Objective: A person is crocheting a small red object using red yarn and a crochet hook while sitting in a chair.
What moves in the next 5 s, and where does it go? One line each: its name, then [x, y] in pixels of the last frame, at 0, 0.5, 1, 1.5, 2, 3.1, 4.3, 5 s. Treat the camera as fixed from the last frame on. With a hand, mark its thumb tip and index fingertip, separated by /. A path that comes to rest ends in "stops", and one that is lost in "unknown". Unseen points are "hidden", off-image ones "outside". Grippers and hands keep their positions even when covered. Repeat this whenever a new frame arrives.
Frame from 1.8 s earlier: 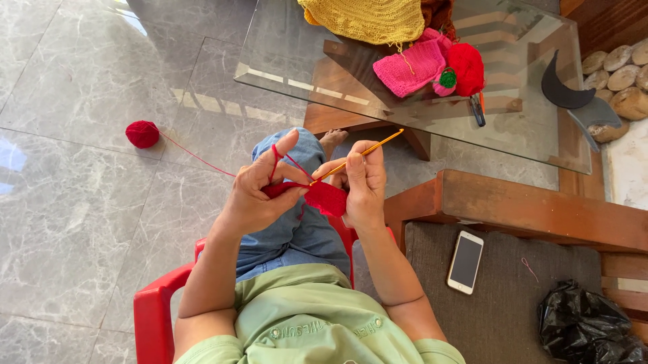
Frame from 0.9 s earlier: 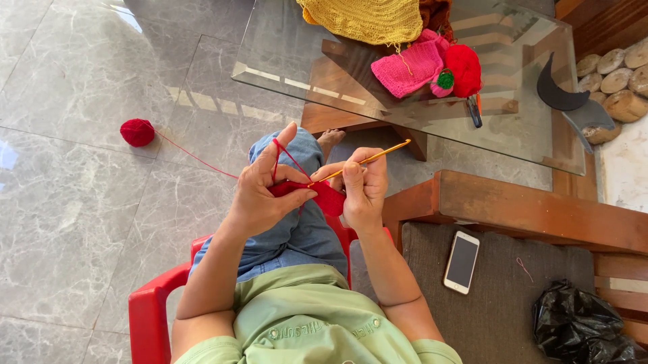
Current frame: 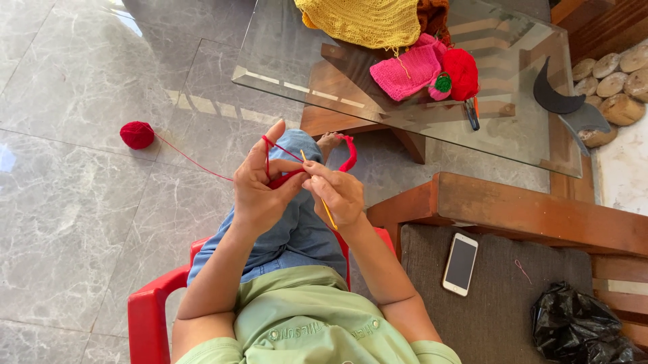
orange crochet hook: [320, 192] [321, 183] [355, 198] [346, 177] [348, 159] [341, 187] [346, 187] [369, 194]
small red crochet piece: [294, 178] [299, 175] [316, 189] [315, 194] [320, 185] [309, 183] [316, 192] [319, 191]
left hand: [306, 176]/[275, 121] [311, 180]/[267, 119] [309, 186]/[275, 120] [319, 184]/[285, 125] [313, 176]/[295, 125] [309, 181]/[269, 119] [318, 186]/[300, 138] [311, 184]/[303, 149]
right hand: [306, 182]/[309, 183] [312, 183]/[316, 180] [341, 191]/[337, 196] [339, 173]/[341, 174] [341, 161]/[335, 161] [322, 182]/[324, 180] [330, 181]/[335, 179] [356, 186]/[358, 189]

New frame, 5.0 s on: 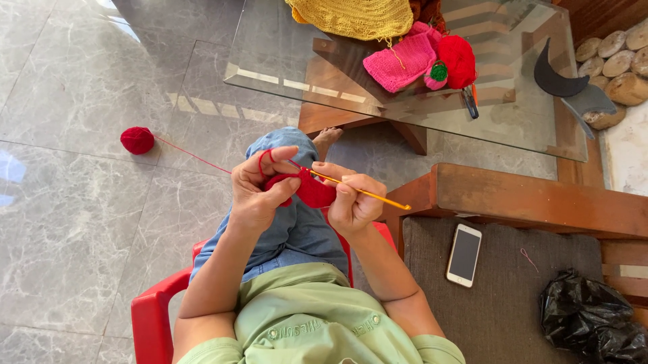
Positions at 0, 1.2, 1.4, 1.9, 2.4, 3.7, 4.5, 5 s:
orange crochet hook: [359, 190] [347, 165] [351, 156] [345, 172] [355, 161] [344, 162] [356, 168] [352, 153]
small red crochet piece: [309, 190] [310, 194] [315, 192] [310, 190] [311, 202] [308, 186] [287, 221] [310, 193]
left hand: [302, 183]/[291, 148] [304, 186]/[302, 159] [280, 202]/[276, 191] [309, 181]/[282, 128] [304, 196]/[295, 134] [313, 178]/[280, 133] [293, 207]/[320, 149] [313, 190]/[276, 130]
right hand: [345, 183]/[348, 185] [339, 162]/[340, 163] [349, 157]/[347, 153] [334, 169]/[338, 169] [354, 163]/[355, 159] [330, 165]/[330, 163] [349, 173]/[352, 167] [349, 154]/[349, 149]

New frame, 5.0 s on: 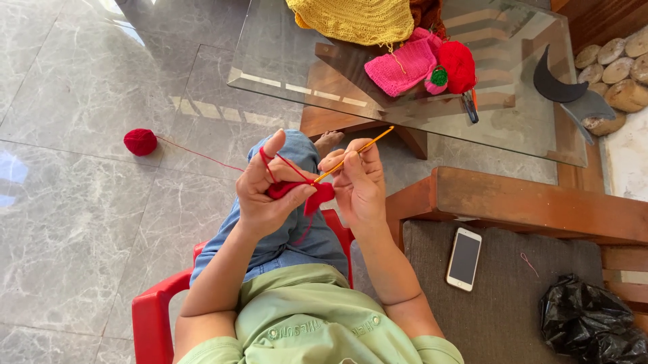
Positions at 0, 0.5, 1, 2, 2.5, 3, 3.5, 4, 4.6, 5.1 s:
orange crochet hook: [354, 155] [349, 171] [351, 171] [357, 178] [330, 186] [370, 178] [345, 180] [346, 176] [347, 173] [364, 174]
small red crochet piece: [312, 194] [307, 187] [315, 188] [309, 192] [299, 182] [312, 187] [313, 188] [314, 190] [314, 189] [311, 197]
left hand: [316, 191]/[280, 131] [322, 178]/[271, 130] [317, 189]/[295, 131] [302, 187]/[284, 135] [310, 181]/[283, 128] [304, 179]/[288, 140] [316, 183]/[291, 130] [314, 191]/[283, 128] [312, 188]/[287, 134] [302, 189]/[291, 146]
right hand: [351, 156]/[351, 151] [337, 168]/[342, 170] [343, 168]/[347, 173] [334, 176]/[338, 177] [313, 180]/[321, 178] [352, 175]/[354, 180] [330, 176]/[337, 177] [330, 174]/[332, 172] [334, 172]/[335, 172] [356, 174]/[351, 172]

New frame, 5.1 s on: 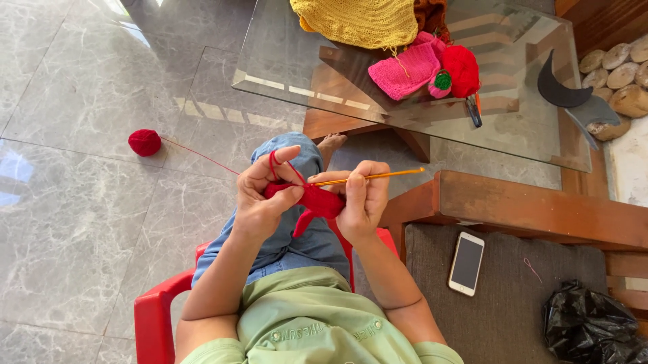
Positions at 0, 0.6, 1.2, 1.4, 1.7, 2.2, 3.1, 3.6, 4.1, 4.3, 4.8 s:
orange crochet hook: [367, 177] [341, 194] [352, 188] [364, 193] [362, 182] [338, 185] [361, 171] [334, 219] [363, 201] [370, 182] [342, 169]
small red crochet piece: [314, 199] [310, 190] [311, 194] [310, 196] [294, 217] [300, 187] [312, 193] [294, 176] [312, 187] stops
left hand: [305, 191]/[294, 149] [315, 187]/[289, 133] [311, 188]/[292, 137] [307, 193]/[295, 142] [293, 206]/[303, 158] [314, 184]/[285, 137] [306, 192]/[300, 146] [306, 176]/[292, 137] [308, 186]/[297, 147] [307, 186]/[299, 152] [303, 188]/[300, 160]
right hand: [359, 177]/[354, 175] [321, 186]/[325, 185] [335, 186]/[334, 181] [343, 188]/[343, 185] [349, 183]/[349, 182] [325, 177]/[324, 178] [355, 172]/[351, 170] [314, 194]/[318, 193] [345, 195]/[345, 191] [360, 180]/[356, 184] [336, 168]/[334, 169]

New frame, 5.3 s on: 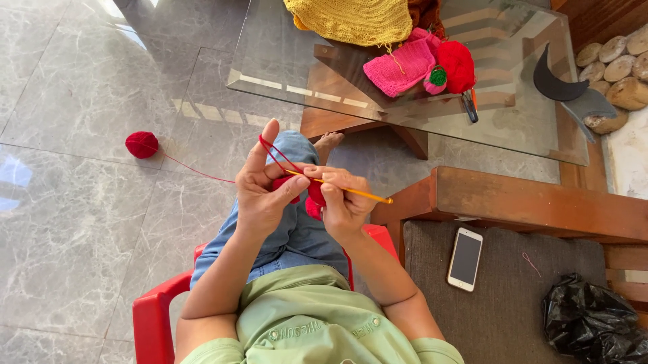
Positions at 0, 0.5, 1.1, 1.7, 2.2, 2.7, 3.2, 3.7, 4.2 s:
orange crochet hook: [338, 186] [315, 189] [363, 182] [356, 176] [337, 175] [349, 169] [357, 183] [354, 189] [351, 186]
small red crochet piece: [309, 194] [288, 185] [312, 187] [312, 194] [309, 184] [311, 192] [305, 204] [293, 211] [292, 211]
left hand: [306, 182]/[267, 125] [304, 182]/[246, 130] [307, 184]/[258, 122] [308, 188]/[280, 131] [313, 185]/[263, 128] [306, 188]/[256, 124] [297, 193]/[265, 124] [291, 202]/[286, 135] [291, 204]/[293, 146]
right hand: [323, 181]/[323, 178] [306, 181]/[304, 182] [349, 179]/[347, 179] [347, 177]/[345, 174] [320, 176]/[327, 173] [342, 173]/[343, 168] [348, 183]/[347, 185] [340, 190]/[340, 193] [335, 189]/[335, 191]

